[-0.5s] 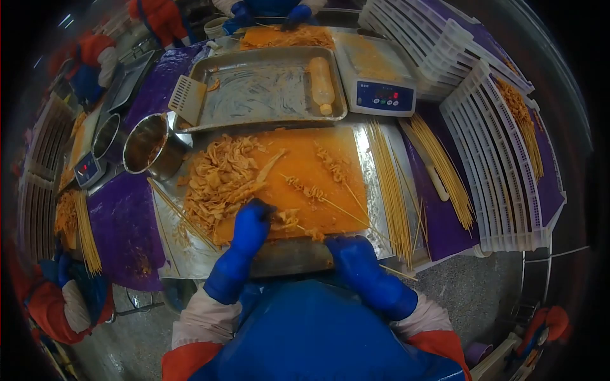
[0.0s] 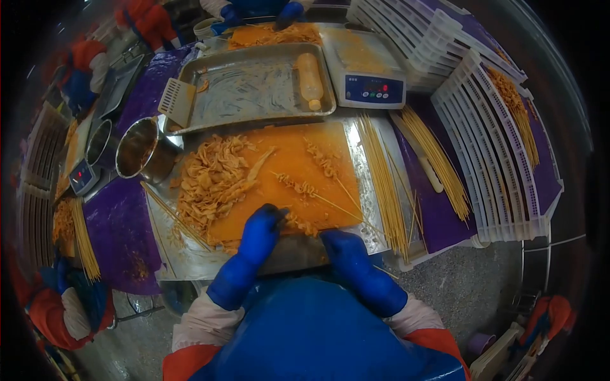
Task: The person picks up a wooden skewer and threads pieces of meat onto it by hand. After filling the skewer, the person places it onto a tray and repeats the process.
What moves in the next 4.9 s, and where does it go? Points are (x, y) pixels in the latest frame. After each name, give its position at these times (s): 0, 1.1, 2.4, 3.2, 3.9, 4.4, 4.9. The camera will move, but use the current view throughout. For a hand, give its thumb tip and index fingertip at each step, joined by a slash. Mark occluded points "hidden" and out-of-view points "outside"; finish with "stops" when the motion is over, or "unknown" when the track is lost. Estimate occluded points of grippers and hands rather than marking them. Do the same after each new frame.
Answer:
wooden skewer loaded with meat: (307, 227) (306, 215) (365, 62) (304, 188) (301, 219) (326, 185) (324, 184)
left hand: (279, 223)/(287, 210) (306, 228)/(303, 224) (251, 209)/(253, 202) (262, 224)/(263, 212) (298, 227)/(306, 212) (252, 211)/(249, 203) (262, 216)/(260, 205)
right hand: (328, 245)/(322, 236) (326, 243)/(326, 240) (389, 80)/(392, 75) (352, 212)/(343, 201) (342, 254)/(335, 241) (376, 204)/(374, 193) (402, 173)/(402, 171)

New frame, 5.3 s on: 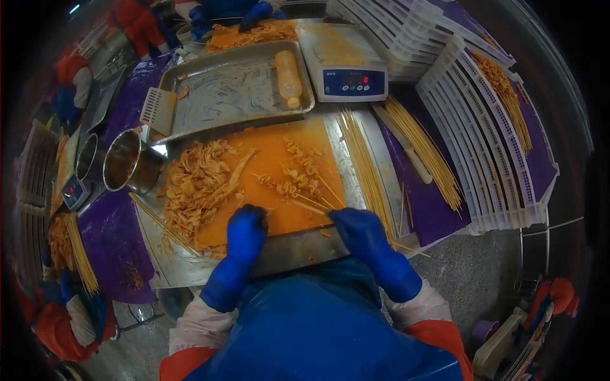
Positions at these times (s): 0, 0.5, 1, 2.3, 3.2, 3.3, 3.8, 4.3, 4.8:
thin wooden skewer: (355, 227) (331, 237) (329, 236) (318, 240) (316, 245) (318, 239) (324, 246) (320, 243) (322, 237)
strip of marinated meat: (265, 212) (264, 213) (263, 216) (252, 225) (261, 224) (258, 220) (266, 225) (265, 221) (271, 215)
left hand: (261, 222)/(262, 211) (265, 221)/(265, 215) (261, 222)/(263, 216) (247, 229)/(248, 222) (249, 228)/(252, 217) (250, 222)/(251, 214) (254, 225)/(254, 220) (257, 230)/(257, 226) (260, 227)/(261, 219)
right hand: (339, 223)/(331, 214) (308, 233)/(301, 223) (306, 235)/(298, 229) (291, 239)/(281, 233) (282, 237)/(275, 230) (293, 233)/(285, 226) (299, 240)/(292, 232) (295, 236)/(288, 228) (304, 235)/(298, 225)

